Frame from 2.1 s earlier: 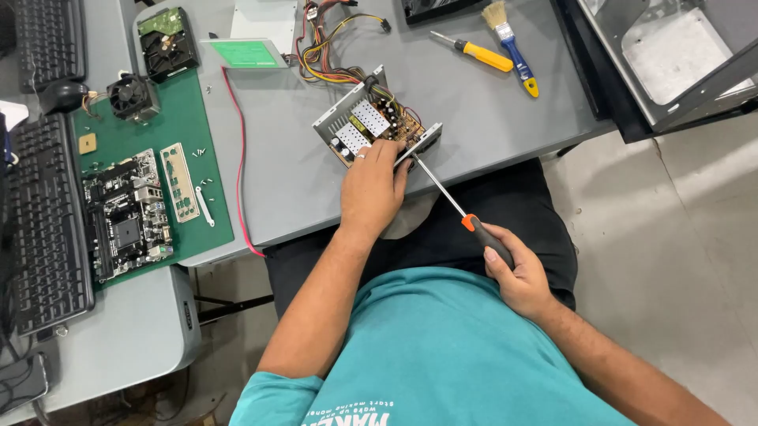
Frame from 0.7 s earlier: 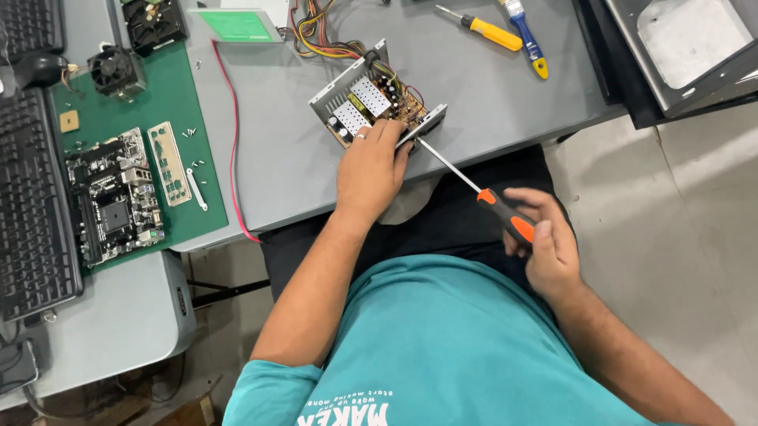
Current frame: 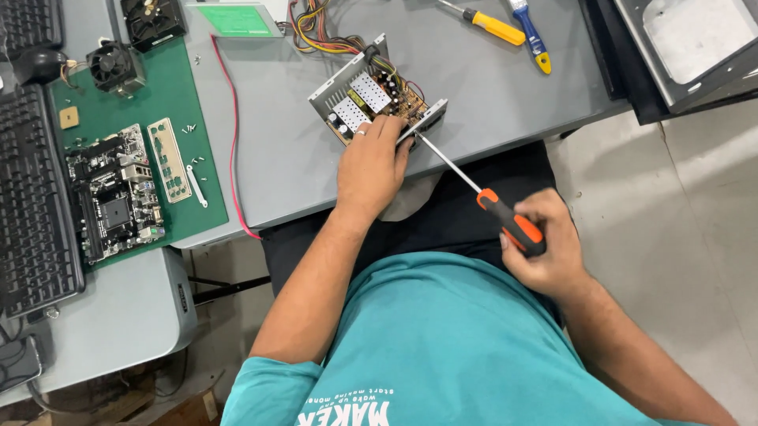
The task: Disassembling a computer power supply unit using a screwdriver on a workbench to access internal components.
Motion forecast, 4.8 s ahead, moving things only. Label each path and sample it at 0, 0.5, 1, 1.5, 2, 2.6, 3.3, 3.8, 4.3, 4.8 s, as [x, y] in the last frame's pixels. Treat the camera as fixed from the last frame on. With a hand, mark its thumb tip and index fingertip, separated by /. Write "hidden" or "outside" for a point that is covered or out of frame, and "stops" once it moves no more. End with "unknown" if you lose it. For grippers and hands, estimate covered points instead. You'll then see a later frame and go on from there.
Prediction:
orange and black screwdriver: [486, 198] [488, 189] [487, 191] [524, 185] [496, 181] [472, 196] [469, 197] stops
left hand: [409, 141]/[401, 130] [409, 139]/[400, 127] [409, 134]/[414, 118] [405, 129]/[412, 127] [332, 146]/[326, 145] [354, 124]/[353, 109] [413, 129]/[402, 121] [411, 128]/[402, 123] [411, 123]/[398, 132] [410, 124]/[396, 131]
right hand: [501, 235]/[519, 206] [542, 213]/[526, 177] [520, 222]/[503, 223] [556, 213]/[550, 221] [524, 205]/[522, 183] [493, 225]/[495, 210] [489, 229]/[498, 214] [486, 232]/[496, 213] [483, 229]/[491, 226] [480, 222]/[489, 214]

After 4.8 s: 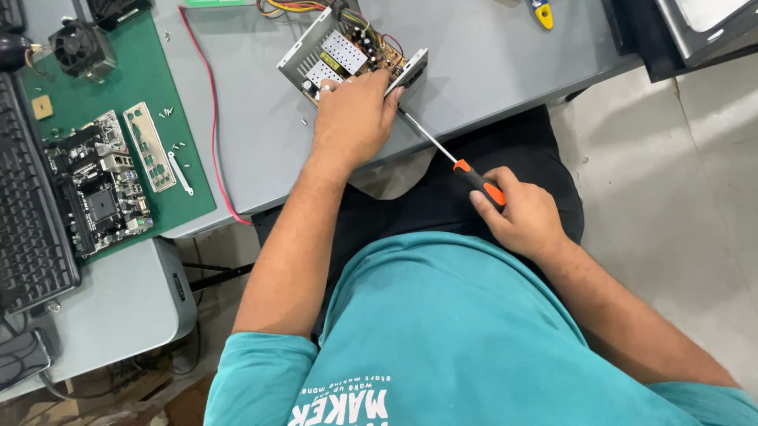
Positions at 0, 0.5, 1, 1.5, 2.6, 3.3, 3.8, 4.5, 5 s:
orange and black screwdriver: [461, 167] [457, 171] [463, 169] [464, 168] [462, 170] [466, 165] [468, 165] [502, 154] [507, 154]
left hand: [396, 91]/[382, 100] [395, 90]/[381, 99] [397, 92]/[386, 96] [397, 91]/[386, 93] [398, 90]/[385, 93] [399, 89]/[386, 93] [399, 88]/[386, 90] [425, 110]/[421, 107] [431, 118]/[428, 108]
right hand: [476, 195]/[486, 186] [475, 200]/[476, 180] [470, 196]/[494, 193] [472, 194]/[488, 186] [486, 191]/[473, 163] [479, 186]/[479, 154] [486, 182]/[484, 153] [524, 168]/[506, 157] [527, 168]/[511, 156]

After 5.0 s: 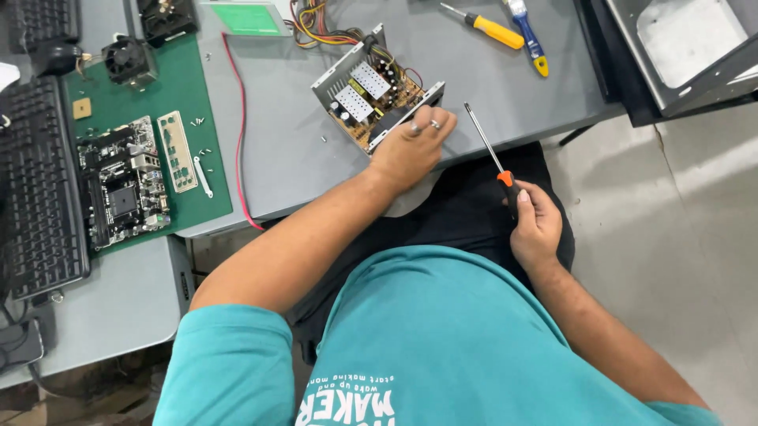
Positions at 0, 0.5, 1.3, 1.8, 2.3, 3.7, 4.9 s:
orange and black screwdriver: [505, 178] [503, 180] [498, 178] [498, 179] [500, 179] [463, 196] [463, 188]
open power supply unit: [377, 93] [374, 90] [368, 93] [368, 93] [368, 93] [391, 84] [390, 83]
left hand: [439, 141]/[436, 133] [434, 139]/[430, 129] [300, 141]/[299, 146] [305, 161]/[300, 159] [327, 155]/[319, 146] [397, 153]/[389, 150] [391, 151]/[385, 153]
right hand: [523, 191]/[508, 180] [522, 192]/[507, 182] [518, 192]/[502, 183] [516, 192]/[501, 183] [513, 196]/[508, 183] [474, 220]/[475, 200] [470, 210]/[474, 193]

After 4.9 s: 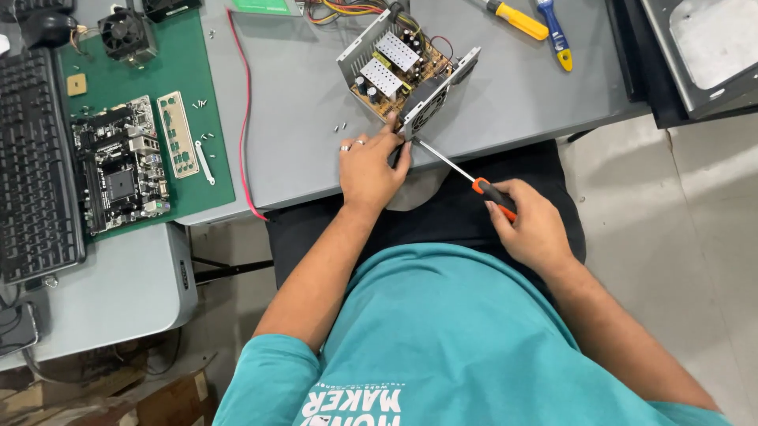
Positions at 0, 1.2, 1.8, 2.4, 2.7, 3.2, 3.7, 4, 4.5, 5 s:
orange and black screwdriver: [478, 185] [476, 193] [475, 194] [481, 196] [481, 199] [495, 189] [494, 190] [494, 191] [478, 189] [474, 189]
left hand: [406, 144]/[400, 145] [406, 144]/[400, 145] [407, 144]/[400, 137] [418, 142]/[428, 129] [421, 141]/[419, 143] [332, 128]/[330, 125] [321, 124]/[323, 118] [325, 128]/[328, 124] [403, 133]/[398, 104] [411, 133]/[414, 105]
right hand: [485, 208]/[490, 191] [485, 204]/[485, 205] [483, 203]/[483, 201] [482, 213]/[495, 199] [483, 217]/[495, 202] [496, 203]/[508, 192] [495, 203]/[507, 194] [494, 204]/[506, 193] [481, 204]/[488, 189] [479, 202]/[485, 189]

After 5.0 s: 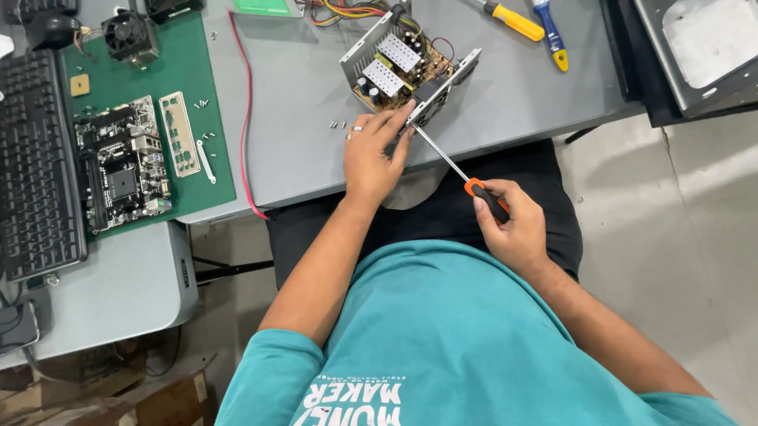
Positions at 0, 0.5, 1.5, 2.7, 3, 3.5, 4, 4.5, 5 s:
orange and black screwdriver: [473, 186] [476, 189] [485, 190] [497, 184] [505, 184] [497, 181] [507, 175] [513, 169] [529, 158]
left hand: [410, 130]/[413, 103] [410, 129]/[413, 102] [410, 133]/[414, 105] [411, 126]/[414, 114] [414, 120]/[418, 119] [412, 153]/[419, 143] [398, 159]/[400, 153] [349, 131]/[351, 127] [330, 122]/[329, 118]
right hand: [478, 198]/[483, 185] [483, 198]/[485, 186] [500, 191]/[496, 192] [499, 201]/[512, 181] [507, 197]/[520, 182] [498, 198]/[512, 183] [506, 189]/[520, 176] [508, 183]/[521, 174] [527, 170]/[533, 165]

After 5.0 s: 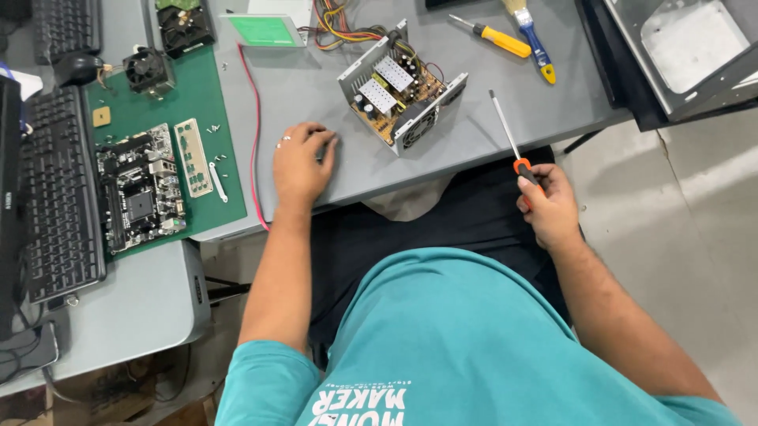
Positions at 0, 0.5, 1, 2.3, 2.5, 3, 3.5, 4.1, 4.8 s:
orange and black screwdriver: [521, 164] [518, 159] [534, 156] [420, 117] stops
open power supply unit: [400, 89] [398, 88] [399, 88] [381, 99] [387, 98] [386, 98] [388, 100] [389, 100] [383, 103]
left hand: [333, 140]/[332, 137] [399, 114]/[401, 115] [392, 110]/[395, 119] [364, 156]/[365, 130] [366, 155]/[366, 130] [364, 154]/[365, 129] [367, 155]/[365, 131] [367, 156]/[366, 132] [351, 133]/[366, 136]
right hand: [523, 177]/[529, 172] [532, 175]/[533, 171] [535, 171]/[535, 168] [421, 93]/[415, 88] [419, 88]/[418, 87] [432, 88]/[424, 85] [452, 90]/[430, 92] [440, 93]/[431, 94] [449, 93]/[444, 78]

